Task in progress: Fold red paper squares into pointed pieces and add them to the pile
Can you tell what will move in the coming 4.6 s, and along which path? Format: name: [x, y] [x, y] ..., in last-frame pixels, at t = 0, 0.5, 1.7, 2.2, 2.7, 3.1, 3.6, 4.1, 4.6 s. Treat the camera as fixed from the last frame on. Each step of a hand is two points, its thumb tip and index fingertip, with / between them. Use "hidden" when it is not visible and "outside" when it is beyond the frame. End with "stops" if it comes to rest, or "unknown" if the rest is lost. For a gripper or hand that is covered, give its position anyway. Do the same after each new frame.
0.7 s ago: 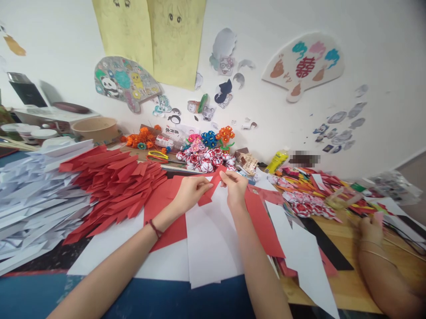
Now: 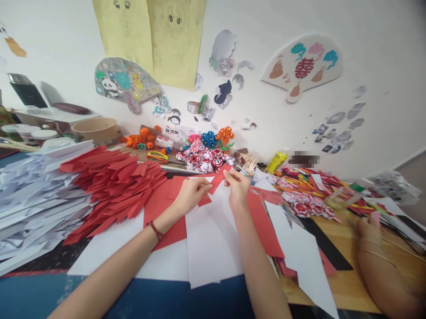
small red folding paper: [219, 178] [216, 174] [203, 186] [207, 184] [207, 184] [207, 184] stops
left hand: [212, 186]/[211, 193] [212, 182]/[209, 190] [196, 175]/[198, 175] [200, 171]/[201, 172] [203, 174]/[202, 178] [204, 175]/[202, 178] [201, 174]/[201, 178] [199, 174]/[199, 178] [201, 176]/[197, 184]
right hand: [225, 170]/[225, 175] [223, 171]/[213, 171] [201, 181]/[199, 178] [202, 180]/[201, 176] [202, 182]/[200, 176] [204, 179]/[200, 175] [203, 181]/[200, 181] [203, 182]/[201, 183] [206, 180]/[203, 179]

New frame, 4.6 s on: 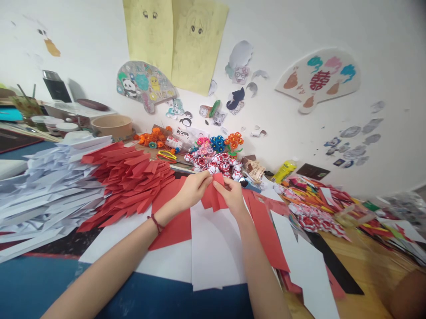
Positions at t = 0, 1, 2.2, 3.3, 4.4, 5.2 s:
small red folding paper: [218, 190] [213, 188] [220, 170] [214, 168] [221, 168] [223, 169]
left hand: [211, 178]/[206, 186] [209, 177]/[208, 179] [214, 182]/[203, 187] [211, 180]/[214, 175] [212, 178]/[211, 181] [213, 179]/[212, 183]

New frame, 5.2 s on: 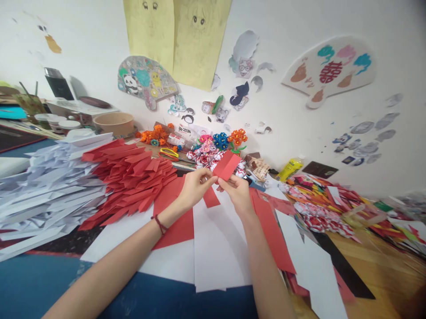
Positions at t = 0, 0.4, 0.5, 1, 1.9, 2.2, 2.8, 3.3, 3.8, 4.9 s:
small red folding paper: [226, 167] [226, 168] [225, 167] [226, 167] [227, 167] [226, 169] [213, 188] [214, 187] [221, 183] [222, 185]
left hand: [216, 177]/[215, 181] [215, 175]/[214, 179] [215, 174]/[214, 179] [218, 178]/[215, 185] [216, 176]/[215, 182] [214, 176]/[215, 181] [211, 174]/[211, 176] [207, 174]/[207, 176] [214, 169]/[214, 174] [218, 172]/[216, 178]
right hand: [220, 179]/[217, 176] [220, 179]/[218, 178] [220, 179]/[218, 179] [221, 179]/[219, 179] [221, 179]/[219, 179] [219, 181]/[218, 180] [211, 189]/[208, 188] [213, 184]/[209, 180] [220, 178]/[217, 181] [219, 180]/[215, 179]

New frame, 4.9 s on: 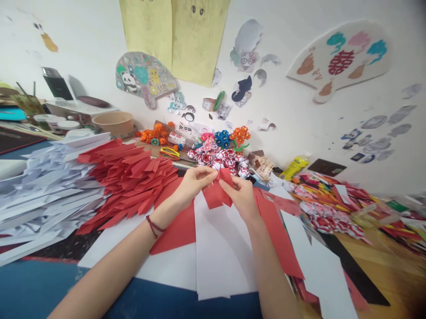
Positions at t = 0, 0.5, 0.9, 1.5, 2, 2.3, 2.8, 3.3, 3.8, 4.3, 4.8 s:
small red folding paper: [225, 186] [223, 185] [223, 184] [224, 185] [223, 187] [222, 188] [223, 187] [224, 186] [223, 187] [222, 187] [215, 178]
left hand: [220, 172]/[218, 178] [216, 172]/[216, 177] [215, 173]/[215, 178] [217, 174]/[216, 179] [216, 173]/[216, 178] [215, 172]/[214, 177] [214, 174]/[215, 178] [216, 176]/[214, 181] [213, 176]/[213, 181] [213, 177]/[213, 180] [208, 167]/[205, 169]
right hand: [221, 181]/[217, 180] [219, 181]/[216, 183] [219, 181]/[217, 187] [221, 180]/[222, 189] [220, 181]/[218, 187] [219, 182]/[218, 187] [220, 181]/[221, 189] [222, 180]/[227, 191] [222, 180]/[222, 187] [219, 183]/[219, 189] [209, 194]/[210, 191]

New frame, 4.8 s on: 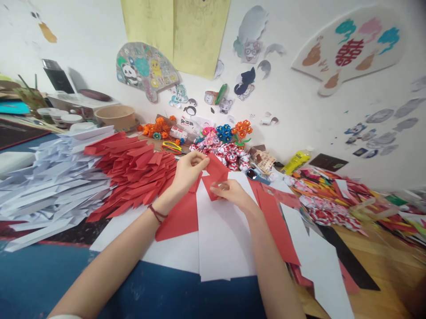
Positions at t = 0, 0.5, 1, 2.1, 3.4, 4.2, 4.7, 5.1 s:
small red folding paper: [217, 171] [226, 161] [229, 163] [225, 161] [228, 164] [231, 162] [233, 161] [228, 163]
left hand: [210, 160]/[207, 162] [221, 174]/[213, 177] [216, 176]/[222, 170] [220, 169]/[216, 174] [220, 167]/[216, 173] [223, 173]/[219, 181] [225, 174]/[221, 179] [220, 169]/[217, 174]
right hand: [211, 186]/[212, 184] [226, 169]/[225, 171] [231, 170]/[230, 180] [223, 173]/[221, 172] [224, 173]/[222, 174] [227, 171]/[226, 173] [228, 170]/[228, 172] [227, 171]/[224, 171]

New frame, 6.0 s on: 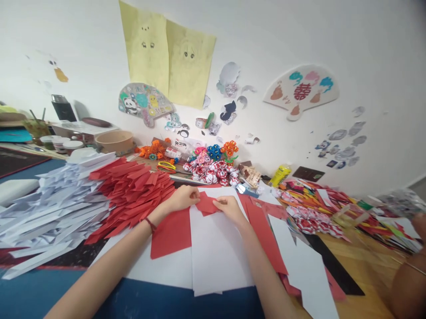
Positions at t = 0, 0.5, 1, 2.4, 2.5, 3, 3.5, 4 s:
small red folding paper: [208, 204] [208, 211] [208, 213] stops
left hand: [200, 200]/[199, 201] [200, 205]/[202, 207] [200, 206]/[203, 208] [202, 215]/[199, 216] [202, 215]/[199, 216] [201, 215]/[200, 217] [199, 216]/[202, 218] [198, 214]/[199, 217]
right hand: [213, 201]/[214, 206] [215, 208]/[212, 208] [217, 209]/[211, 209] [217, 215]/[213, 219] [217, 216]/[213, 220] [217, 217]/[213, 219] [219, 219]/[211, 217] [223, 216]/[213, 213]

